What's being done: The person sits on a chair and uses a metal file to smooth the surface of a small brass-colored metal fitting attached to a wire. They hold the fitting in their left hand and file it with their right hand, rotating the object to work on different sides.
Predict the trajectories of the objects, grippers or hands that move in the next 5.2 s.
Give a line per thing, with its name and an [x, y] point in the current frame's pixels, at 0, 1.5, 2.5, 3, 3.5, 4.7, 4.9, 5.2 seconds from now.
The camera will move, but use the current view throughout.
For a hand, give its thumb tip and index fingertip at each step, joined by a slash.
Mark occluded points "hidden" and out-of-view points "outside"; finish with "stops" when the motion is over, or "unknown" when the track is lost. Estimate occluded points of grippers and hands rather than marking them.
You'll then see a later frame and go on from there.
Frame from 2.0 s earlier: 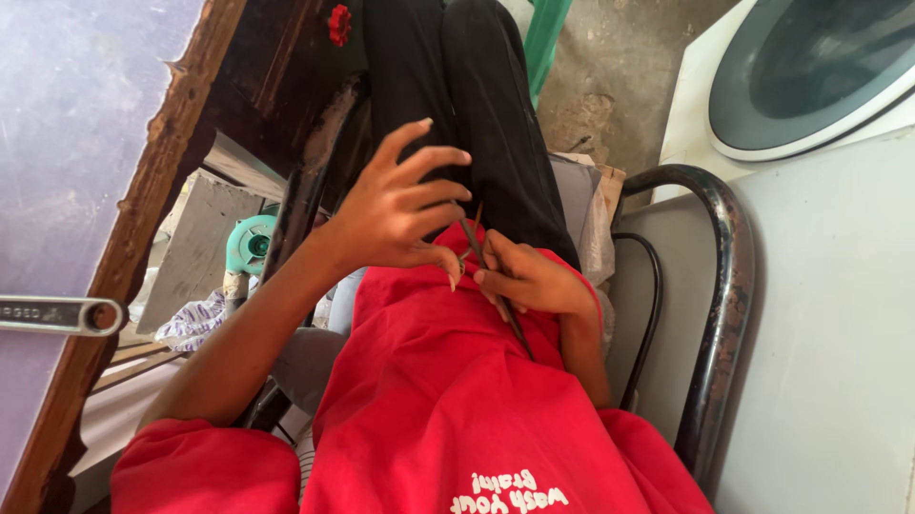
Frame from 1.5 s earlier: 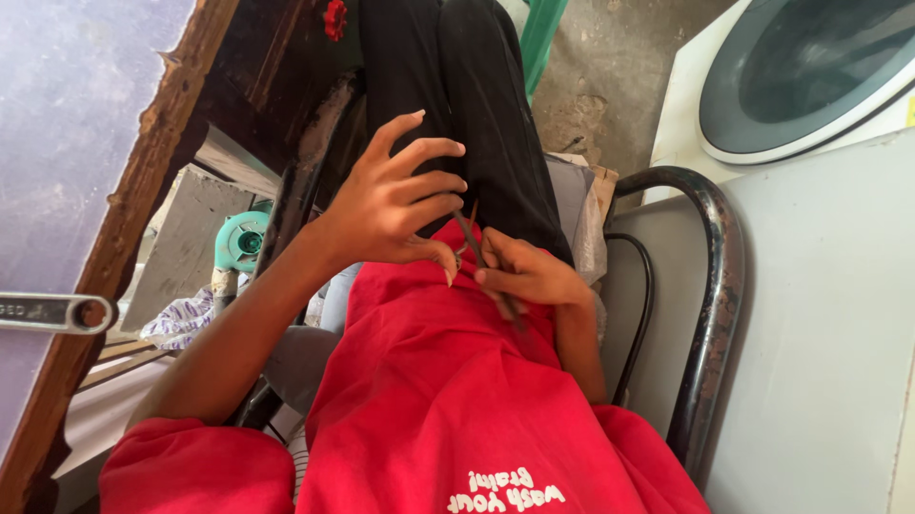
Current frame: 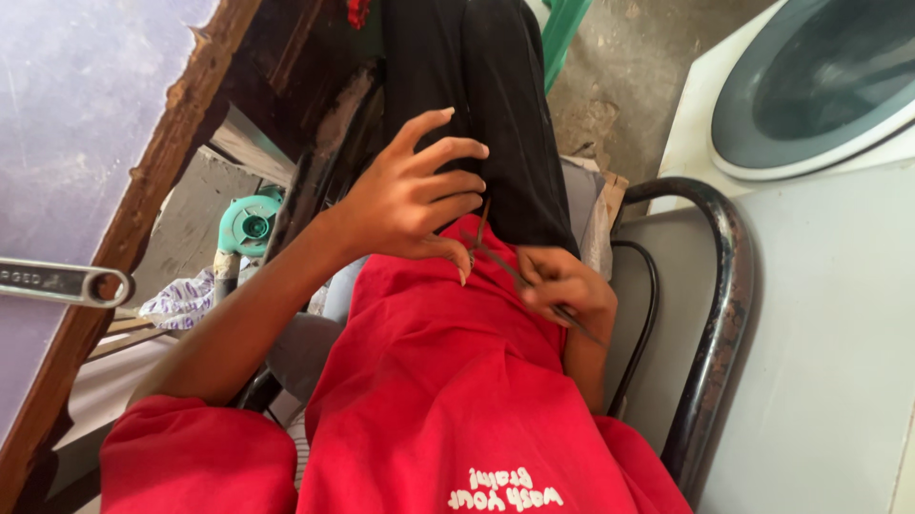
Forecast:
flat metal file: [540, 296] [526, 269] [540, 283] [535, 280] [518, 282] [534, 287] [507, 286] [538, 293]
right hand: [517, 286]/[538, 277] [510, 277]/[528, 268] [518, 284]/[536, 274] [512, 279]/[527, 270] [505, 279]/[522, 278] [518, 259]/[527, 285] [522, 262]/[515, 281] [528, 261]/[533, 291]

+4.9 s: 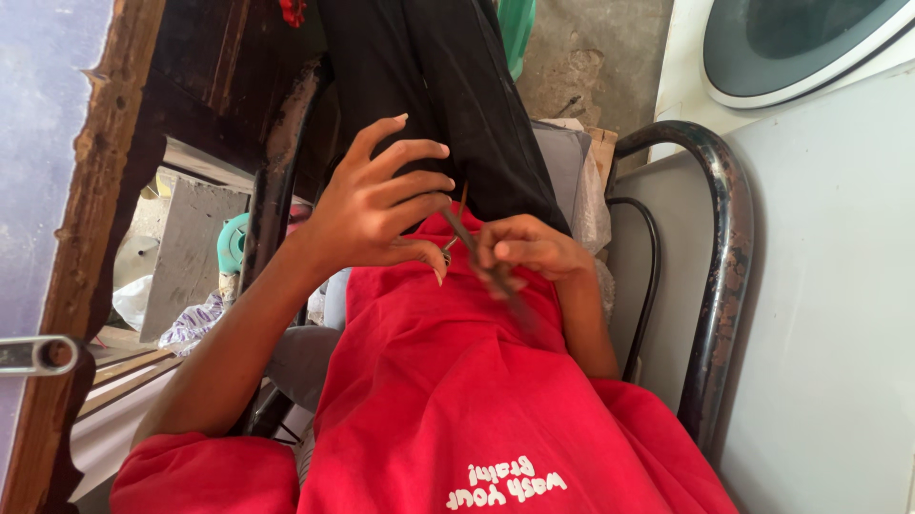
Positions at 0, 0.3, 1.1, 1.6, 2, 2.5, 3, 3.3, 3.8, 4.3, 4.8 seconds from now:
flat metal file: [493, 271] [527, 272] [497, 270] [498, 268] [540, 212] [557, 216] [555, 225] [546, 221] [535, 216] [533, 210] [531, 207]
copper tube with brass fitting: [459, 217] [458, 216] [460, 216] [456, 226] [449, 231] [459, 237] [459, 243] [461, 242] [459, 238] [458, 231] [460, 223]
left hand: [448, 276]/[439, 205] [447, 275]/[438, 203] [449, 277]/[440, 205] [445, 281]/[439, 206] [422, 296]/[436, 227] [428, 307]/[451, 242] [415, 322]/[442, 299] [421, 287]/[419, 266] [422, 321]/[451, 280] [459, 314]/[435, 318] [461, 305]/[424, 324]
right hand: [503, 245]/[502, 264] [511, 241]/[522, 271] [507, 238]/[506, 271] [513, 234]/[492, 254] [565, 190]/[544, 196] [577, 191]/[566, 203] [575, 195]/[564, 208] [563, 207]/[553, 203] [546, 212]/[540, 196] [546, 206]/[535, 194] [543, 204]/[530, 193]

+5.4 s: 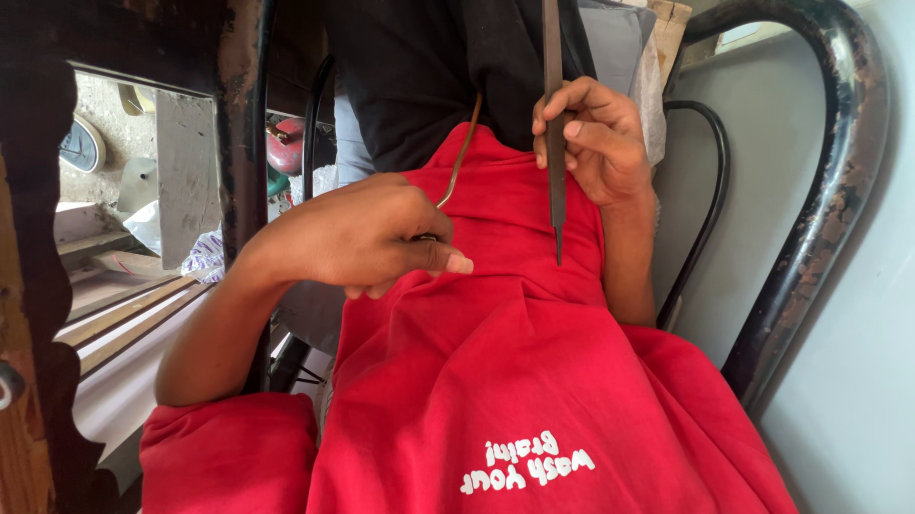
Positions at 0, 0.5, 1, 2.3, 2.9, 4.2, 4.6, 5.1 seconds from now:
flat metal file: [553, 121] [553, 125] [549, 125] [451, 145] [363, 136] [322, 127] [371, 44] [457, 14]
copper tube with brass fitting: [462, 154] [453, 128] [416, 47] [315, 24] [316, 32] [286, 15] [298, 34] [317, 51]
left hand: [466, 264]/[411, 278] [461, 207]/[431, 234] [360, 56]/[358, 77] outside [213, 1]/outside outside [239, 26]/outside [284, 63]/[257, 30]
right hand: [570, 124]/[554, 113] [571, 127]/[555, 112] [558, 146]/[549, 109] [455, 192]/[447, 79] [352, 165]/[340, 69] [342, 159]/[302, 78] [420, 42]/[358, 22] [456, 27]/[379, 5]

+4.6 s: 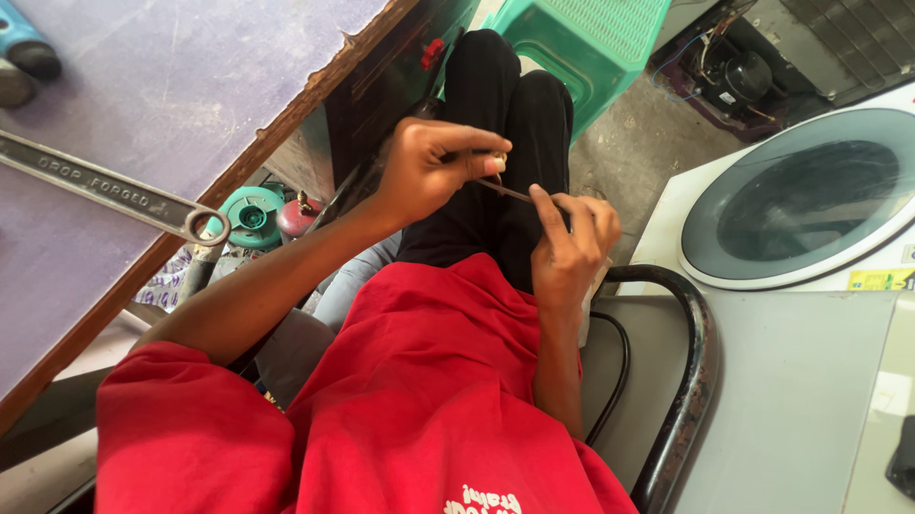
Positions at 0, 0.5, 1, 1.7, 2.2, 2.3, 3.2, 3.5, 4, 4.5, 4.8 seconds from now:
flat metal file: [526, 198] [570, 210] [540, 211] [559, 227] [562, 233] [564, 235] [570, 232] [570, 234] [565, 229] [559, 228] [561, 220]
copper tube with brass fitting: [496, 174] [500, 185] [499, 192] [510, 205] [512, 213] [510, 214] [513, 214] stops
left hand: [500, 161]/[504, 144] [503, 185]/[501, 166] [504, 201]/[499, 179] [511, 217]/[507, 194] [510, 228]/[509, 202] stops
right hand: [548, 211]/[532, 187] [560, 213]/[537, 185] [531, 207]/[534, 194] [513, 212]/[519, 206] [509, 217]/[517, 210] [512, 221]/[522, 212] [514, 224]/[532, 202] [519, 221]/[534, 202] [513, 220]/[528, 193] [507, 215]/[529, 185] [525, 215]/[566, 183]

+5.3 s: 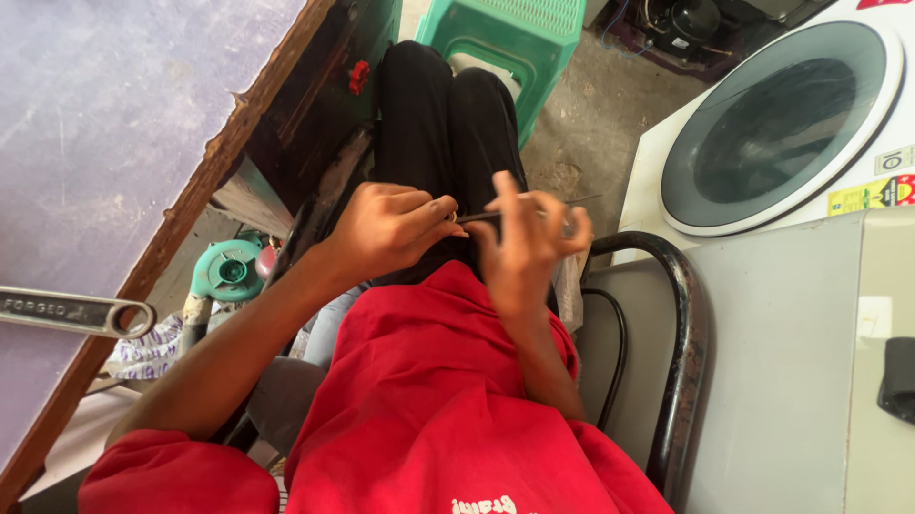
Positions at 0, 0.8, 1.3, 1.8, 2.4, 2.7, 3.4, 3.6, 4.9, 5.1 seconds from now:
flat metal file: [506, 216] [516, 205] [520, 203] [517, 204] [491, 204] [471, 266] [458, 274] [459, 275] [637, 232] [642, 241]
copper tube with brass fitting: [453, 217] [449, 212] [447, 211] [442, 211] [422, 182] [417, 178] [426, 164] [430, 162] [542, 80] [579, 166]
left hand: [460, 236]/[451, 207] [456, 233]/[445, 205] [454, 232]/[440, 207] [452, 230]/[435, 211] [431, 185]/[422, 171] [402, 149]/[391, 143] [399, 136]/[400, 135] [393, 135]/[400, 139] [539, 102]/[541, 125] [572, 177]/[569, 192]
right hand: [468, 213]/[499, 174] [470, 210]/[514, 167] [471, 211]/[519, 168] [470, 211]/[516, 169] [467, 201]/[494, 182] [478, 196]/[484, 195] [461, 294]/[450, 271] [461, 290]/[454, 271] [628, 244]/[606, 234] [634, 257]/[614, 244]

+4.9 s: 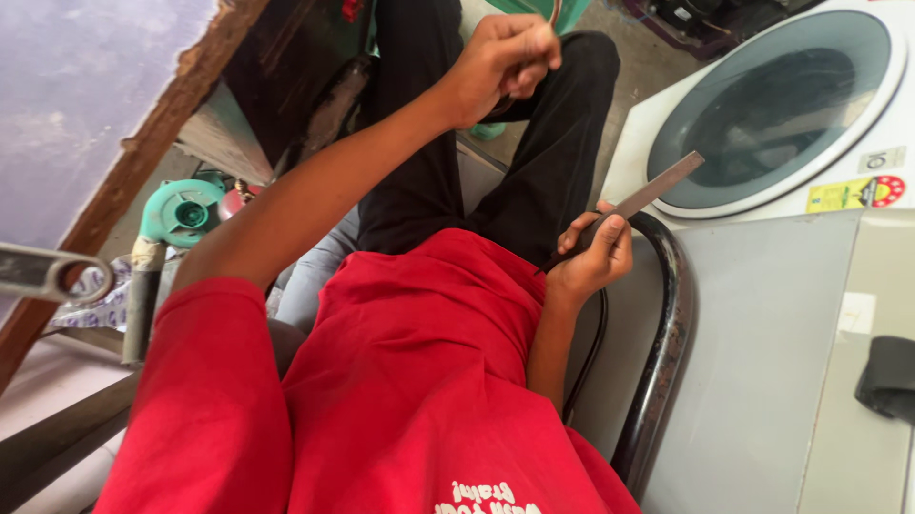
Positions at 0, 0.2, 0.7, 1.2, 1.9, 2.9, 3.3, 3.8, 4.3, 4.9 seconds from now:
flat metal file: [631, 206] [636, 215] [725, 225] [721, 255] [660, 223] [634, 269] [619, 240] [619, 237] [616, 241] [621, 262]
copper tube with brass fitting: [555, 17] [583, 125] [503, 188] [517, 207] [509, 201] [506, 197] [509, 202] [505, 198] [493, 192] [480, 176]
left hand: [548, 44]/[546, 73] [573, 137]/[567, 154] [607, 243]/[600, 246] [609, 244]/[601, 257] [599, 229]/[588, 251] [594, 228]/[593, 245] [598, 241]/[596, 256] [595, 242]/[590, 257] [590, 248]/[580, 254] [578, 248]/[577, 237]
right hand: [620, 218]/[598, 206] [627, 231]/[605, 216] [667, 226]/[649, 229] [688, 236]/[649, 245] [674, 267]/[634, 237] [625, 270]/[640, 266] [614, 252]/[632, 253] [619, 252]/[639, 255] [616, 249]/[641, 257] [617, 265]/[643, 266]

